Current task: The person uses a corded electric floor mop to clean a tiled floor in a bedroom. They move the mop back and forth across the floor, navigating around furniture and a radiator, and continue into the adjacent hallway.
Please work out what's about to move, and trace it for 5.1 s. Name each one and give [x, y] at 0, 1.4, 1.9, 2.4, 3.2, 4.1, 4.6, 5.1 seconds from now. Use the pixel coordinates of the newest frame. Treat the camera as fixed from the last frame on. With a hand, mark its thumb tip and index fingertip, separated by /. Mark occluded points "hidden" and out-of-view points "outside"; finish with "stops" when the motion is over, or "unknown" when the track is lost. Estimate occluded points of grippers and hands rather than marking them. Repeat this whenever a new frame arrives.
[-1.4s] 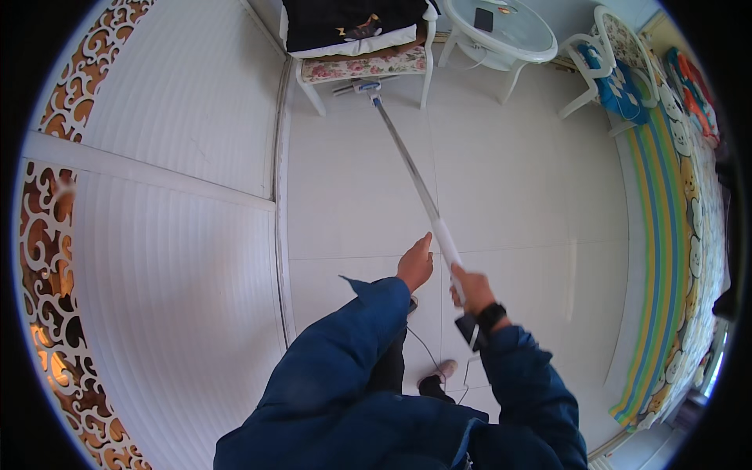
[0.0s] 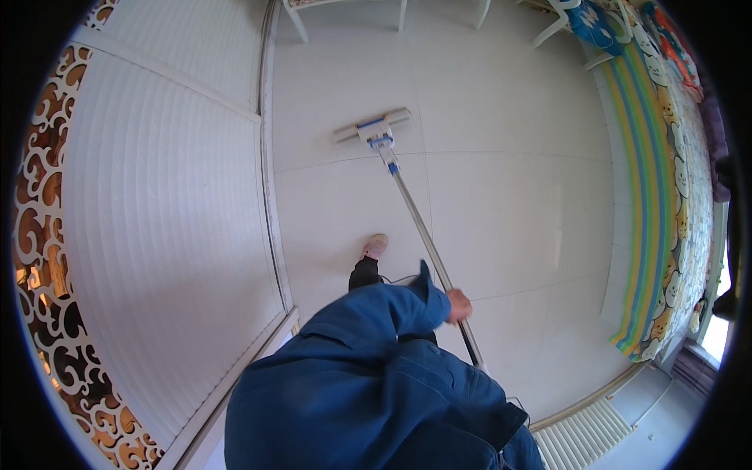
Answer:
sponge mop with metal pole and white grip: [421, 227] [401, 345] [372, 226] [416, 281] [444, 303] [488, 355] [509, 331] [566, 193]
left hand: [452, 323]/[455, 317] [427, 403]/[429, 398] [383, 250]/[384, 249] [421, 301]/[424, 293] [436, 330]/[441, 326] [475, 382]/[475, 380] [498, 354]/[500, 351] [543, 209]/[553, 192]
right hand: [492, 408]/[491, 415] outside [423, 359]/[422, 367] [435, 421]/[433, 425] [464, 428]/[460, 429] [494, 462]/[491, 462] [528, 428]/[523, 430] [578, 269]/[570, 275]

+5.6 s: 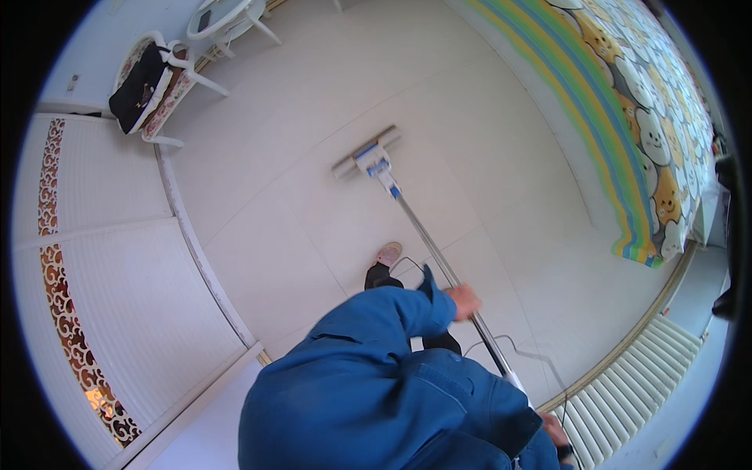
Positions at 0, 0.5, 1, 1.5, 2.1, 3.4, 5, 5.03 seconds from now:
sponge mop with metal pole and white grip: [444, 266] [474, 251] [378, 77] [507, 183] [570, 226] [627, 269] [638, 257] [638, 253]
left hand: [467, 315]/[468, 308] [494, 280]/[498, 276] [394, 102]/[389, 92] [523, 219]/[523, 218] [580, 259]/[581, 253] [645, 323]/[646, 316] [644, 299]/[646, 293] [643, 293]/[645, 286]
right hand: [530, 423]/[526, 423] [591, 369]/[589, 370] [457, 120]/[456, 135] [609, 296]/[606, 306] [649, 317]/[647, 328] [667, 386]/[662, 384] [687, 348]/[679, 348] [687, 341]/[680, 340]

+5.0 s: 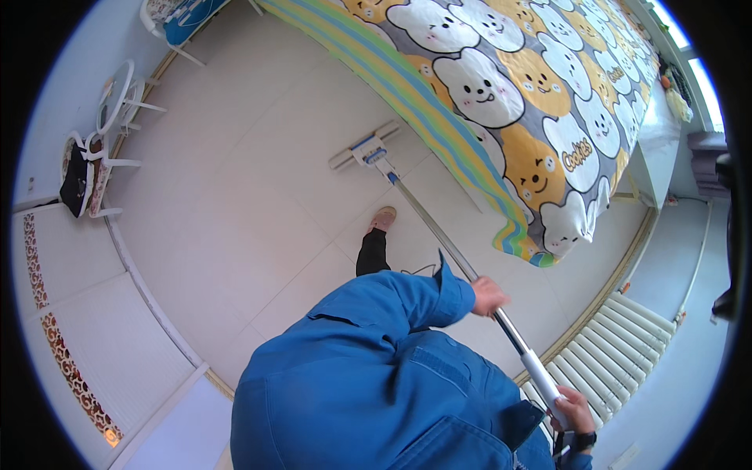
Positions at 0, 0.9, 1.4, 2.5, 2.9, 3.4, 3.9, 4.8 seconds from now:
sponge mop with metal pole and white grip: [465, 268] [422, 207] [488, 307] [372, 144] [417, 258] [402, 217] [407, 188] [406, 188]
left hand: [491, 316]/[494, 307] [439, 235]/[440, 234] [502, 373]/[509, 360] [369, 154]/[373, 148] [430, 294]/[433, 292] [405, 244]/[411, 241] [405, 216]/[411, 210] [405, 216]/[412, 211]
right hand: [559, 401]/[552, 393] [505, 331]/[500, 326] [552, 454]/[549, 449] [455, 235]/[455, 228] [488, 403]/[504, 405] [472, 359]/[471, 369] [479, 334]/[477, 350] [481, 338]/[475, 358]

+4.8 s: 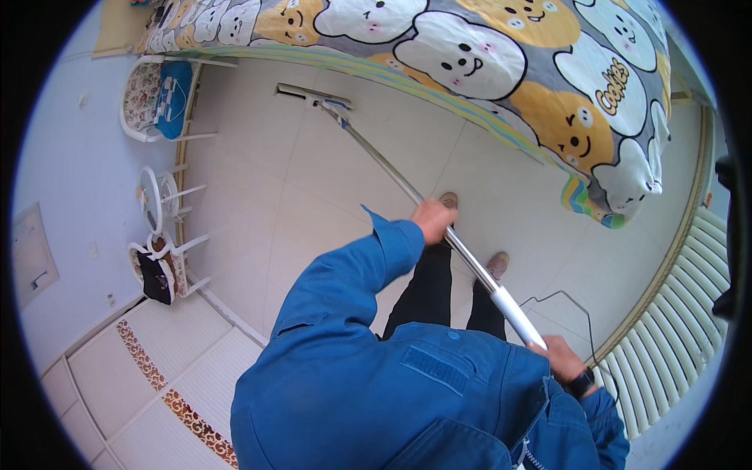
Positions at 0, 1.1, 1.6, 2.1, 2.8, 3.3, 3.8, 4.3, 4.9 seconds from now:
sponge mop with metal pole and white grip: [428, 208] [386, 167] [464, 243] [536, 349] [527, 331] [527, 395] [515, 389] [411, 319] [458, 416]
left hand: [441, 227]/[446, 221] [391, 168]/[393, 162] [483, 251]/[484, 247] [548, 377]/[552, 375] [530, 327]/[536, 328] [522, 417]/[524, 417] [517, 412]/[519, 411] [419, 300]/[422, 296] [470, 436]/[472, 435]
right hand: [530, 343]/[531, 358] [484, 248]/[506, 243] [540, 381]/[552, 377] outside [556, 444]/[562, 441] outside outside [446, 402]/[457, 395] outside

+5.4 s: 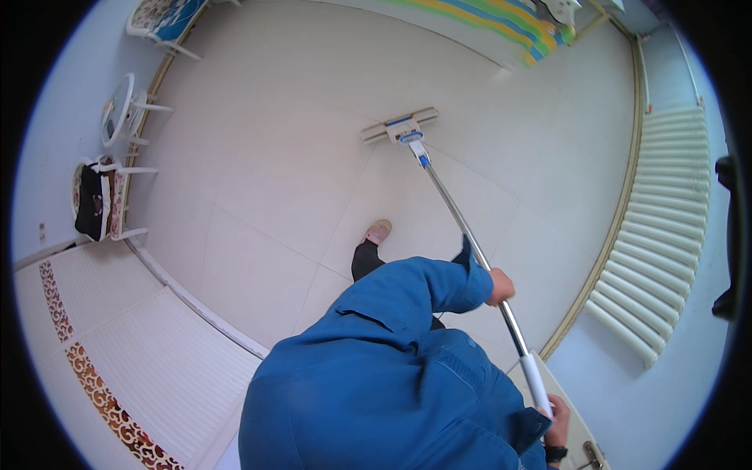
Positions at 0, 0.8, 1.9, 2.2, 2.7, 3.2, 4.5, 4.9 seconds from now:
sponge mop with metal pole and white grip: [475, 246] [352, 186] [314, 224] [255, 218] [377, 342] [403, 365] [404, 353] [421, 369]
left hand: [492, 303]/[497, 298] [366, 197]/[370, 189] [347, 242]/[348, 241] [283, 227]/[285, 221] [407, 361]/[408, 360] [436, 398]/[437, 392] [427, 381]/[425, 376] [447, 399]/[447, 395]
right hand: [538, 411]/[544, 399] [425, 306]/[427, 275] [389, 340]/[395, 328] [311, 300]/[320, 287] [459, 460]/[465, 446] outside [463, 467]/[473, 460] outside

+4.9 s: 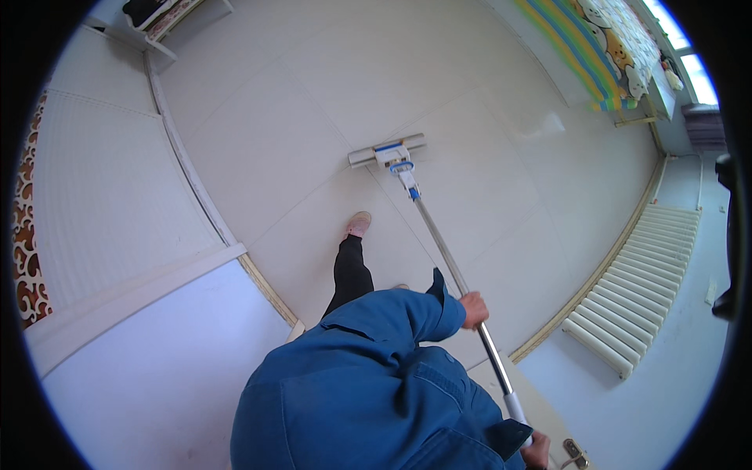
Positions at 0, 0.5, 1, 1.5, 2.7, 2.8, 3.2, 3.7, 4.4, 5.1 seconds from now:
sponge mop with metal pole and white grip: [457, 275] [336, 139] [345, 212] [438, 318] [336, 256] [355, 271] [287, 214] [219, 30] [313, 137] [288, 56]
left hand: [471, 327]/[473, 320] [353, 163]/[357, 160] [369, 225]/[368, 223] [472, 366]/[472, 361] [364, 271]/[363, 271] [388, 298]/[388, 297] [322, 262]/[324, 257] [237, 46]/[238, 45] [342, 178]/[342, 178] [315, 83]/[315, 79]
right hand: [516, 442]/[522, 440] [421, 255]/[430, 247] [450, 337]/[457, 324] [545, 455]/[557, 440] [454, 358]/[466, 350] [482, 392]/[494, 383] [468, 445]/[483, 440] [236, 33]/[245, 38] [419, 286]/[442, 290] [356, 109]/[371, 115]

